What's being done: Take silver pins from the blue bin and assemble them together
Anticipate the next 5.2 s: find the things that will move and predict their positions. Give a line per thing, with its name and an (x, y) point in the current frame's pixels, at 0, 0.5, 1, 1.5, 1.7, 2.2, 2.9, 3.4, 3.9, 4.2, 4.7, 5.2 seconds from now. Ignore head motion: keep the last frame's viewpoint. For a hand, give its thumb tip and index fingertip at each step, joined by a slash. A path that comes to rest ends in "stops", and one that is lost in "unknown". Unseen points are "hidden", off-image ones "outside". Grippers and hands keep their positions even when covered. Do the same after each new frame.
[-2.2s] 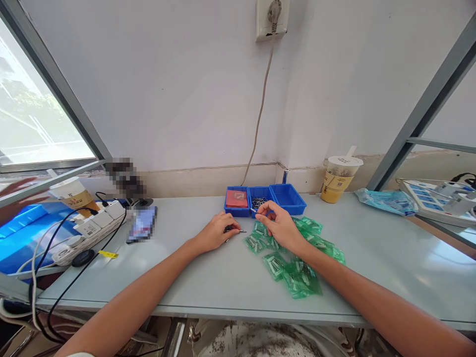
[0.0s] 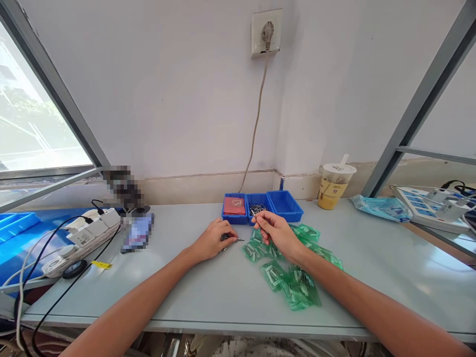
silver pin: (254, 216) (253, 216) (252, 222) (253, 218) (254, 216) (252, 218) (254, 219) (252, 219) (252, 219) (261, 215) (251, 222) (244, 241)
right hand: (256, 217)/(254, 222) (255, 218)/(256, 222) (253, 221)/(255, 224) (254, 217)/(253, 224) (256, 216)/(254, 222) (254, 220)/(256, 222) (255, 217)/(254, 226) (253, 221)/(252, 222) (256, 221)/(256, 222) (259, 212)/(263, 224) (254, 224)/(252, 225) (248, 240)/(246, 242)

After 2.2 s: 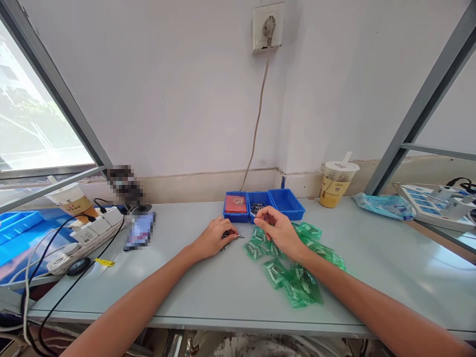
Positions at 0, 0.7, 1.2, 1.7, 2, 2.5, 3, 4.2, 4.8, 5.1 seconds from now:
silver pin: (254, 216) (256, 217) (253, 217) (254, 217) (263, 213) (253, 220) (246, 239) stops
right hand: (256, 218)/(258, 220) (257, 215)/(256, 224) (255, 219)/(254, 220) (258, 219)/(258, 220) (261, 210)/(265, 222) (255, 222)/(254, 223) (249, 238)/(248, 240) (255, 240)/(249, 238) (248, 236)/(249, 239) (250, 235)/(250, 239)

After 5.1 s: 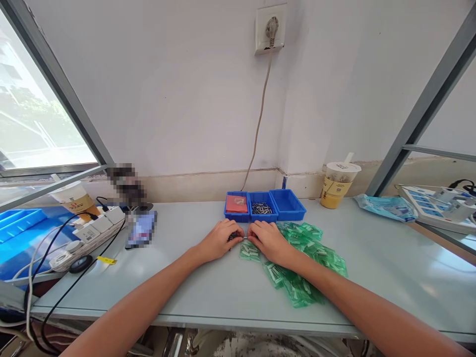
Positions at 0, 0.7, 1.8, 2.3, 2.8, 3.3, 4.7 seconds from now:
silver pin: (246, 238) (247, 237) (253, 220) (257, 217) (258, 214) (251, 224) (258, 214)
right hand: (250, 235)/(251, 239) (254, 232)/(251, 236) (260, 223)/(257, 224) (261, 219)/(260, 221) (263, 216)/(261, 218) (255, 224)/(254, 227) (261, 217)/(260, 220)

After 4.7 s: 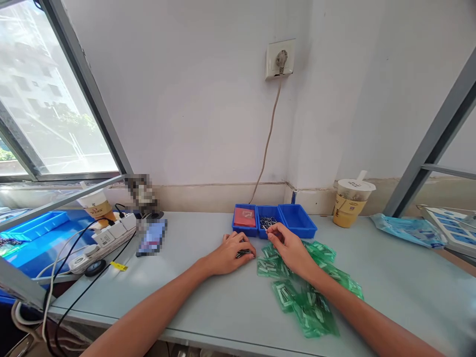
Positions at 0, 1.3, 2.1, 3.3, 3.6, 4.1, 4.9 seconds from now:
left hand: (255, 257)/(256, 258) (250, 259)/(248, 251) (249, 257)/(247, 251) (247, 252)/(249, 254) (249, 255)/(245, 254) stops

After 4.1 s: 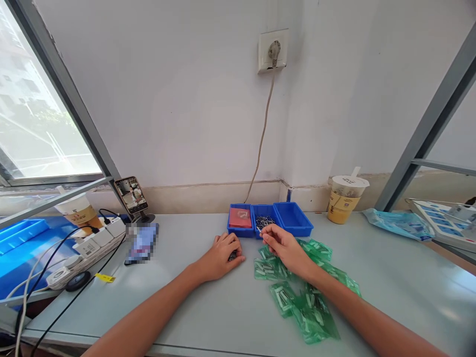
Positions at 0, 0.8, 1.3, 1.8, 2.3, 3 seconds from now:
left hand: (245, 257)/(239, 258) (243, 255)/(238, 255) (242, 251)/(238, 252) stops
right hand: (261, 233)/(262, 237) (261, 234)/(264, 237) (263, 232)/(265, 236) (261, 235)/(263, 240) (264, 223)/(266, 229) (270, 226)/(270, 234)

